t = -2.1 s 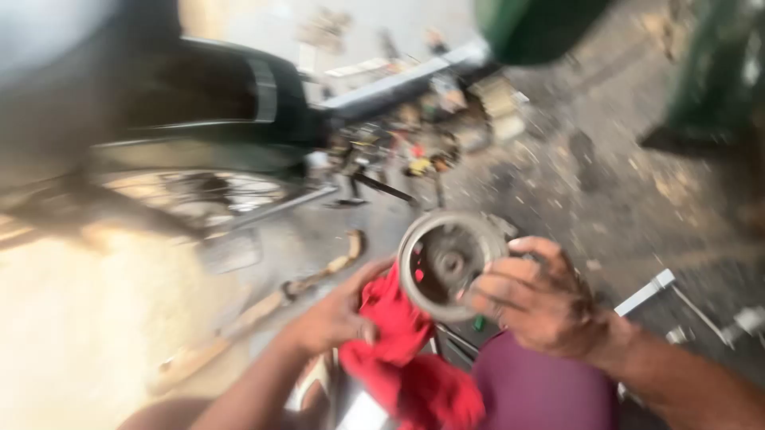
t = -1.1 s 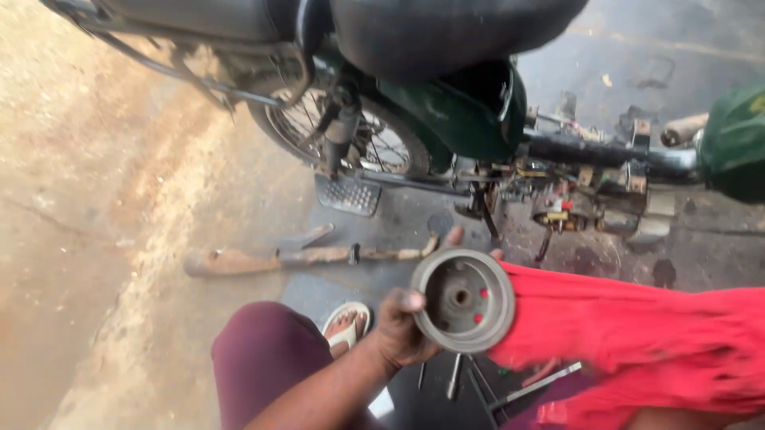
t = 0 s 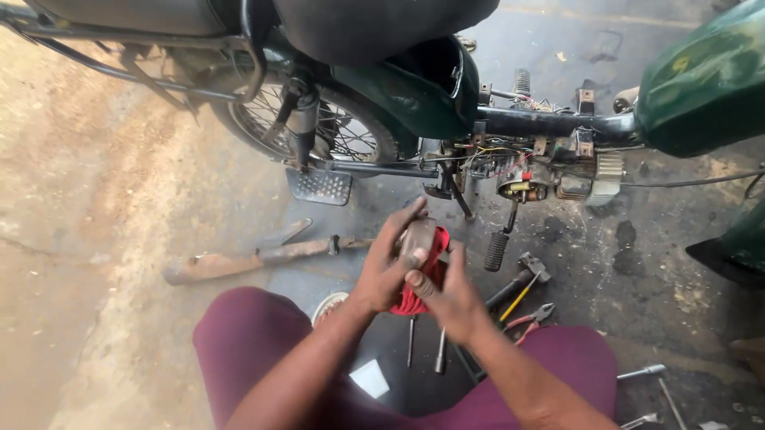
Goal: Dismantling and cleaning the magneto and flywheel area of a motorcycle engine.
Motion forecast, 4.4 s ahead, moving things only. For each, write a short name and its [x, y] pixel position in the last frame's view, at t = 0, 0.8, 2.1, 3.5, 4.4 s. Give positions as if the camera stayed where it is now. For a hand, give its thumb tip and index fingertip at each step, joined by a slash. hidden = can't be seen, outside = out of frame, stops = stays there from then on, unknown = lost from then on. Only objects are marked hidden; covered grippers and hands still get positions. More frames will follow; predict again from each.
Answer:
round metal flywheel: [417, 244] [437, 228] [472, 229] [469, 250] [514, 256]
red cloth: [421, 284] [429, 317] [428, 364] stops
left hand: [420, 252]/[417, 200] [409, 217]/[445, 178] [450, 217]/[455, 215] [430, 260]/[446, 246] [489, 279]/[500, 245]
right hand: [414, 275]/[436, 242] [445, 322]/[445, 280] [512, 234]/[518, 213] [521, 236]/[515, 225] [493, 267]/[532, 252]

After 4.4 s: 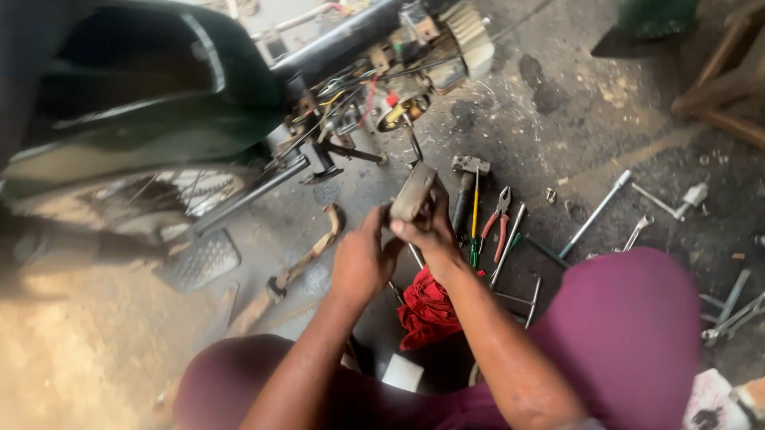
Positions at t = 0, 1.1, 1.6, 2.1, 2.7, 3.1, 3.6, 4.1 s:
round metal flywheel: [414, 195] [424, 103] [427, 100] [426, 101] [421, 103] stops
left hand: [404, 243]/[388, 202] [384, 260]/[374, 249] [395, 262]/[382, 251] [405, 266]/[393, 255] [413, 266]/[403, 255] stops
right hand: [398, 229]/[430, 171] [389, 125]/[465, 96] [390, 121]/[467, 95] [392, 129]/[468, 94] [389, 122]/[448, 107] [382, 126]/[452, 86] [387, 123]/[456, 97] [405, 111]/[454, 107]

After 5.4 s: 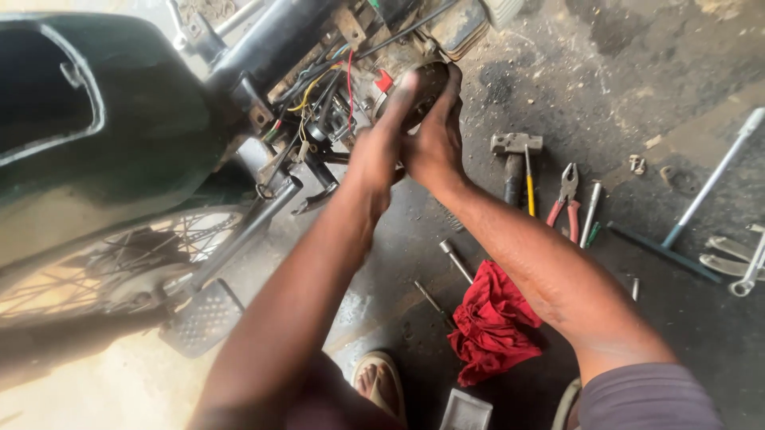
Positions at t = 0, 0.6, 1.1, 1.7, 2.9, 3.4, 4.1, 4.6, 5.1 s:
round metal flywheel: [418, 93] [404, 101] [421, 83] [420, 79] [433, 72] [441, 84] stops
yellow-shaft screwdriver with green handle: [531, 191] [531, 191] [531, 191] [531, 191] [531, 191] [531, 191] [495, 233] [466, 256] [466, 256]
red-handled pliers: [567, 201] [567, 201] [567, 201] [567, 201] [567, 201] [567, 201] [567, 201] [582, 206] [588, 213]
left hand: [402, 90]/[403, 110] [383, 113]/[433, 114] [376, 94]/[389, 120] [381, 90]/[401, 103] [397, 99]/[410, 98] [446, 144]/[431, 146] [481, 379]/[485, 329] [464, 382]/[472, 327] [464, 376]/[465, 327]
right hand: [382, 126]/[461, 61] [396, 127]/[431, 62] [403, 86]/[459, 65] [394, 114]/[474, 45] [396, 107]/[483, 49] [631, 177]/[638, 169] [488, 217]/[506, 212] [583, 200]/[604, 197] [501, 197]/[499, 177]

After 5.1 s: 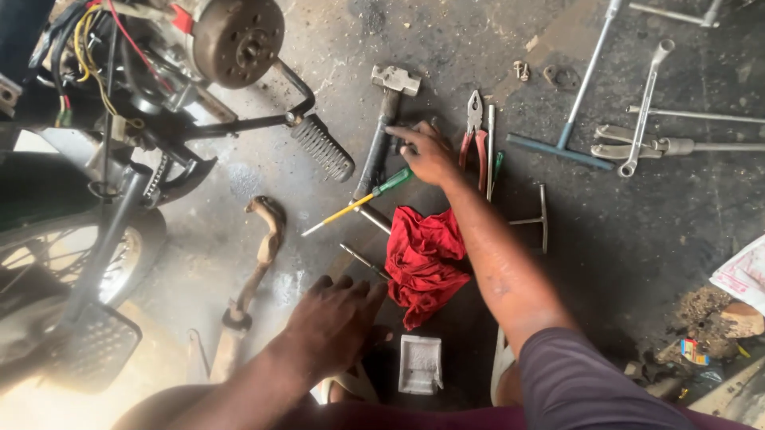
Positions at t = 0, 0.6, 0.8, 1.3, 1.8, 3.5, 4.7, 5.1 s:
hammer with dark handle: [384, 122] [425, 138] [417, 148] [409, 166] stops
left hand: [389, 337]/[383, 288] [377, 340]/[371, 295] [374, 344]/[370, 296] [380, 334]/[381, 279] [391, 320]/[386, 273] unknown
right hand: [402, 150]/[395, 131] [408, 158]/[440, 124] [418, 151]/[434, 131] [581, 118]/[597, 128] [579, 133]/[593, 138] [652, 5]/outside [308, 123]/[303, 111] [297, 116]/[301, 107]

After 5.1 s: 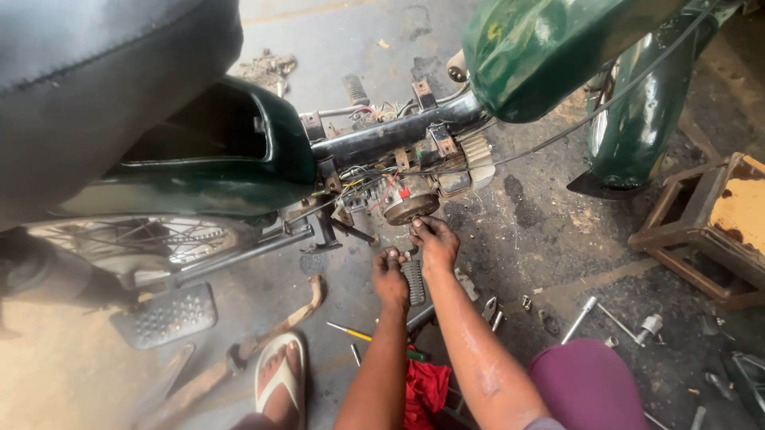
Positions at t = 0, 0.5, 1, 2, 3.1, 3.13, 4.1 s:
long steel screwdriver with green handle: [356, 355] [356, 355] [356, 355] [356, 355] [468, 262] [470, 263] [441, 258]
left hand: [394, 254]/[397, 252] [394, 252]/[398, 252] [388, 245]/[395, 244] [315, 247]/[327, 244] [434, 226]/[441, 237] [436, 225]/[442, 237] [438, 227]/[433, 234]
right hand: [418, 224]/[423, 221] [414, 221]/[421, 217] [432, 238]/[432, 234] [381, 338]/[383, 330] [496, 284]/[482, 265] [498, 281]/[482, 264] [454, 277]/[457, 264]

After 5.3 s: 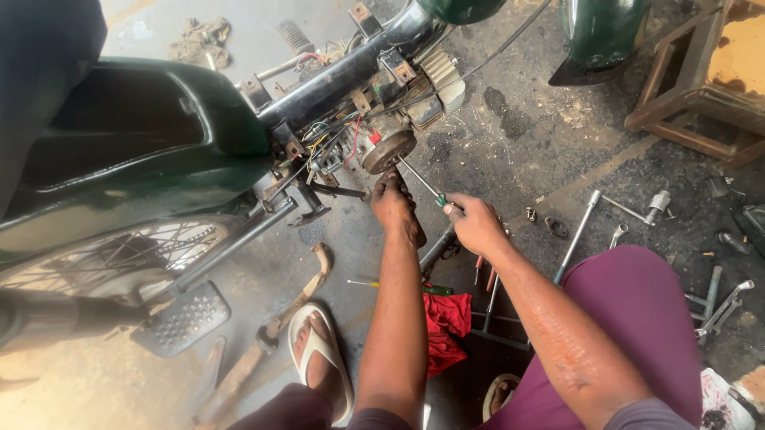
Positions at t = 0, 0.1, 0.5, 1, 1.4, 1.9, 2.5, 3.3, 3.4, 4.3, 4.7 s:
long steel screwdriver with green handle: [433, 190] [435, 189] [443, 193] [438, 188] [436, 211] [467, 250] [468, 262] [460, 253] [460, 253] hidden hidden
small green-handled screwdriver: hidden hidden hidden hidden hidden hidden [488, 271] [497, 225] [477, 193] [414, 172] [424, 181]
left hand: [393, 173]/[396, 177] [392, 174]/[396, 176] [393, 176]/[396, 177] [395, 176]/[397, 178] [391, 179]/[397, 179] [394, 172]/[396, 179] [422, 188]/[421, 186] [419, 184]/[415, 184] [415, 185]/[412, 186] [392, 183]/[398, 184] [391, 183]/[398, 185]
right hand: [449, 209]/[449, 196] [451, 206]/[451, 193] [460, 208]/[457, 195] [452, 209]/[450, 196] [458, 226]/[451, 210] [467, 265]/[470, 252] [483, 276]/[492, 269] [486, 227]/[500, 214] [475, 199]/[483, 193] [420, 179]/[419, 169] [429, 185]/[425, 177]

